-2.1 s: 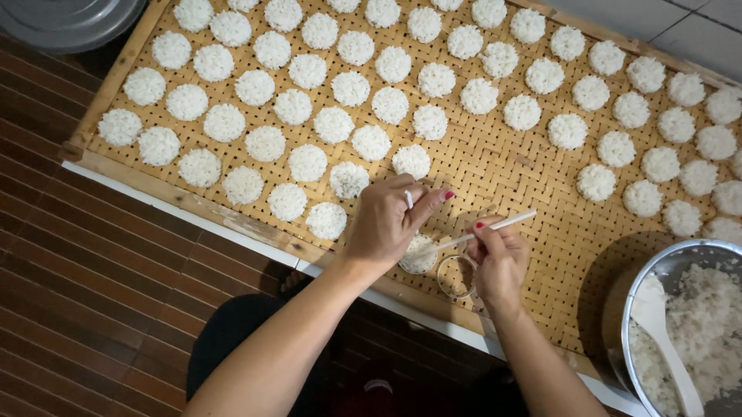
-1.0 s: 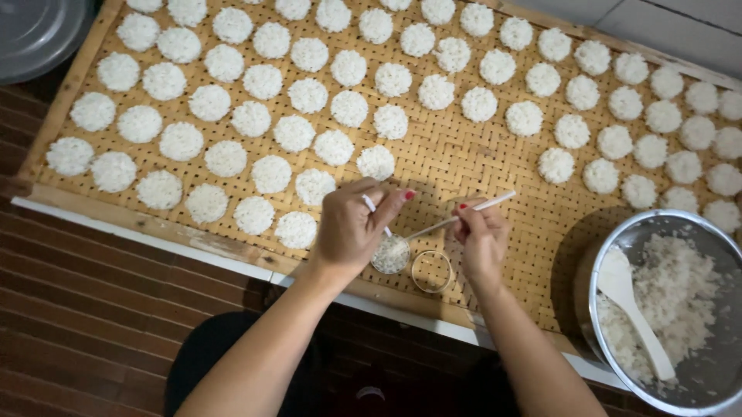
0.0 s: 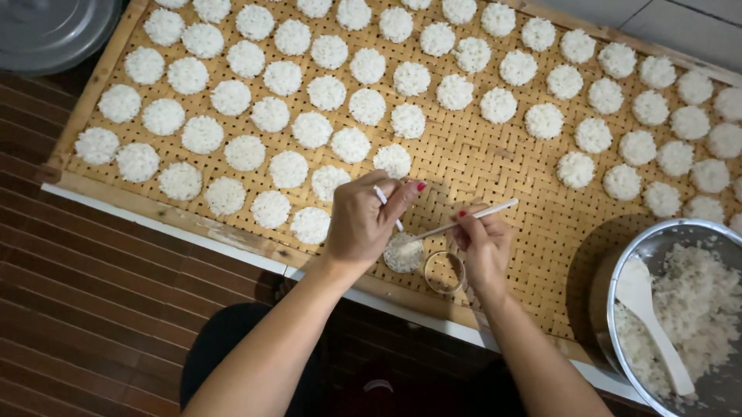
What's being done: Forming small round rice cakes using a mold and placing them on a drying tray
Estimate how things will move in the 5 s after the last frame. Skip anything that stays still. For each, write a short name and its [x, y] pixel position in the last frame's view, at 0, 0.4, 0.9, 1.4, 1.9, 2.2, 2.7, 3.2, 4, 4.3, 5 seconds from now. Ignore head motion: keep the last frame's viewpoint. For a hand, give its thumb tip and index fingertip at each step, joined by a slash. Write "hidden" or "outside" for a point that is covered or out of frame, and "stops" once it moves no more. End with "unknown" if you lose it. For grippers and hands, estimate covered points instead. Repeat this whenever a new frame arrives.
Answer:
white plastic chopstick: [388, 208] [388, 210] [391, 210] [390, 209] [393, 210] [394, 210] [408, 236] [435, 256] [462, 258] [463, 259] [538, 327]
white plastic chopstick: [463, 221] [479, 219] [478, 219] [479, 223] [467, 225] [461, 226] [468, 226] [495, 211] [523, 208] [523, 211] [572, 282]
white rice paddle: [652, 322] [652, 322] [652, 322] [652, 322] [652, 322] [652, 322] [652, 322] [630, 272] [715, 299] [688, 298] [645, 291]
left hand: [418, 185]/[394, 217] [420, 183]/[399, 218] [422, 184]/[398, 219] [424, 184]/[401, 220] [423, 185]/[399, 218] [425, 186]/[399, 218] [446, 209]/[416, 243] [479, 247]/[445, 258] [505, 235]/[471, 265] [508, 238]/[470, 263] [592, 278]/[571, 313]
right hand: [467, 213]/[454, 220] [489, 208]/[479, 210] [485, 208]/[474, 212] [490, 211]/[482, 215] [466, 215]/[458, 220] [459, 218]/[448, 224] [476, 211]/[467, 215] [620, 278]/[635, 278] [711, 338]/[716, 320] [675, 330]/[685, 321] [641, 320]/[640, 304]

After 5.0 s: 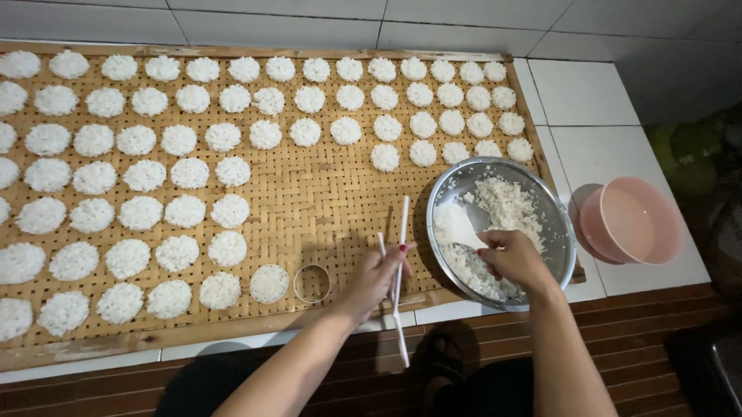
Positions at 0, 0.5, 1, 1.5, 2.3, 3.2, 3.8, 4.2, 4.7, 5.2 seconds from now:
white plastic chopstick: [393, 300] [408, 300] [386, 280] [288, 262] [235, 255] [254, 272] [255, 271] [260, 265] [249, 265] [249, 268]
white plastic chopstick: [401, 251] [416, 253] [386, 235] [273, 215] [222, 224] [265, 239] [268, 235] [274, 228] [263, 226] [261, 226]
white rice paddle: [468, 233] [476, 251] [485, 247] [479, 236] [336, 282] [320, 273] [337, 260] [329, 267] [372, 248] [462, 232]
left hand: [409, 242]/[415, 276] [418, 247]/[428, 273] [387, 232]/[399, 253] [285, 223]/[291, 238] [233, 234]/[245, 237] [270, 256]/[277, 262] [272, 257]/[278, 261] [279, 251]/[281, 258] [271, 251]/[276, 255] [262, 253]/[277, 254]
right hand: [484, 256]/[481, 244] [503, 272]/[488, 266] [518, 264]/[500, 254] [508, 258]/[500, 248] [375, 304]/[362, 284] [364, 284]/[346, 266] [384, 278]/[372, 261] [369, 285]/[362, 263] [407, 276]/[400, 256] [488, 249]/[491, 241]

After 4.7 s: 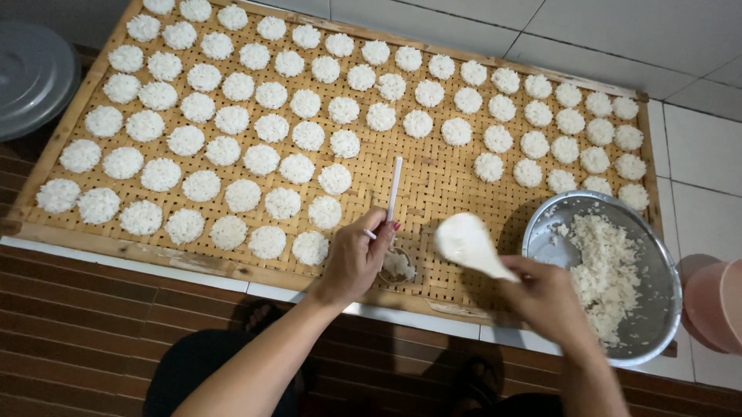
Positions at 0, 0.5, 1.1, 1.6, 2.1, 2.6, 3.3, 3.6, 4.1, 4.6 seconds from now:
white plastic chopstick: [371, 234] [374, 236] [414, 275] [376, 222] [373, 222] [368, 199] [356, 229] [364, 231] [384, 236] [380, 233]
white plastic chopstick: [393, 203] [395, 201] [470, 241] [431, 243] [428, 256] [475, 232] [442, 232] [446, 236] [463, 248] [463, 252]
white rice paddle: [480, 253] [562, 264] [566, 286] stops
left hand: [395, 227]/[395, 232] [393, 226]/[398, 231] [448, 260]/[450, 256] [372, 195]/[387, 209] [405, 235]/[412, 226] [380, 208]/[381, 213] [357, 225]/[361, 227] [365, 228]/[369, 228] [387, 246]/[386, 249] [385, 242]/[388, 245]
right hand: [502, 289]/[496, 269] [582, 289]/[585, 283] [458, 254]/[447, 247] [426, 261]/[426, 257] [421, 269]/[421, 273] [478, 219]/[454, 236] [450, 226]/[442, 230] [454, 228]/[449, 230] [469, 240]/[463, 242] [462, 245]/[455, 247]

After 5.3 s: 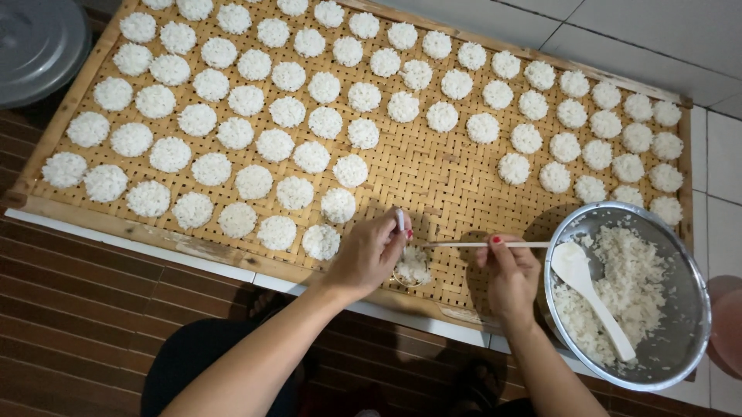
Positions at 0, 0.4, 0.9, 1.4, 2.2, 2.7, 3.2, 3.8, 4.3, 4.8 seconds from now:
white plastic chopstick: [486, 244] [474, 251] [479, 253] [493, 248] [484, 249] [482, 253] [471, 252] stops
left hand: [403, 235]/[408, 236] [403, 233]/[409, 236] [409, 235]/[414, 237] [412, 238]/[416, 239] [418, 243]/[421, 247] [417, 240]/[417, 244] [417, 242]/[418, 248] [414, 237]/[415, 246] [416, 238]/[416, 243] [412, 230]/[415, 238]
right hand: [498, 238]/[491, 239] [486, 243]/[478, 244] [480, 244]/[474, 247] [503, 237]/[498, 238] [490, 239]/[485, 241] [490, 238]/[484, 243] [472, 244]/[468, 247] [467, 247]/[459, 249] stops

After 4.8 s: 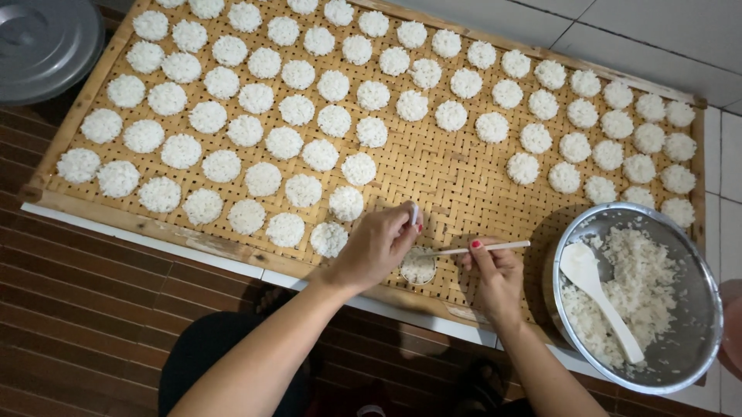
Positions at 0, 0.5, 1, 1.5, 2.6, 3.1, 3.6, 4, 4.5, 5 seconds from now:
white plastic chopstick: [473, 249] [486, 244] [490, 249] [481, 247] [474, 256] [476, 255] [476, 255] [468, 257] [468, 253] [480, 250]
right hand: [476, 240]/[467, 243] [496, 236]/[489, 237] [497, 239]/[490, 244] [489, 237]/[482, 240] [477, 246]/[470, 249] [483, 245]/[474, 247] [477, 246]/[470, 248] [473, 247]/[466, 250] [474, 243]/[466, 244] [484, 241]/[476, 244]

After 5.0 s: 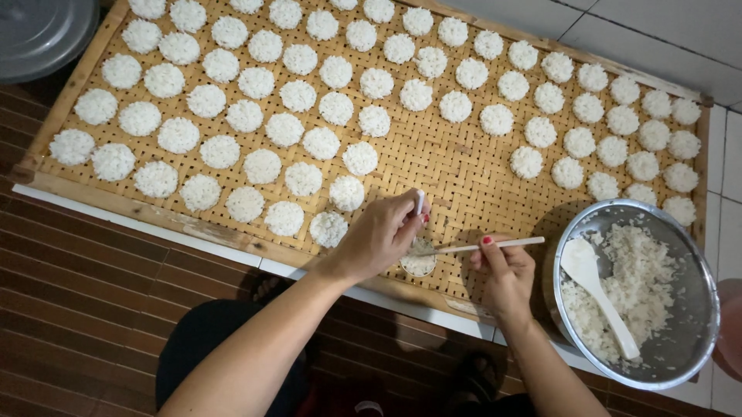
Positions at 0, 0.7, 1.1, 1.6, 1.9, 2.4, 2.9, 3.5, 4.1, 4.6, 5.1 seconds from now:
right hand: [488, 236]/[479, 238] [492, 231]/[482, 234] [482, 229]/[475, 233] [489, 229]/[483, 230] [481, 229]/[475, 231] [480, 231]/[474, 234] [476, 233]/[467, 235] [490, 230]/[487, 232] [487, 235]/[484, 237] [492, 236]/[487, 239] [502, 234]/[496, 237]

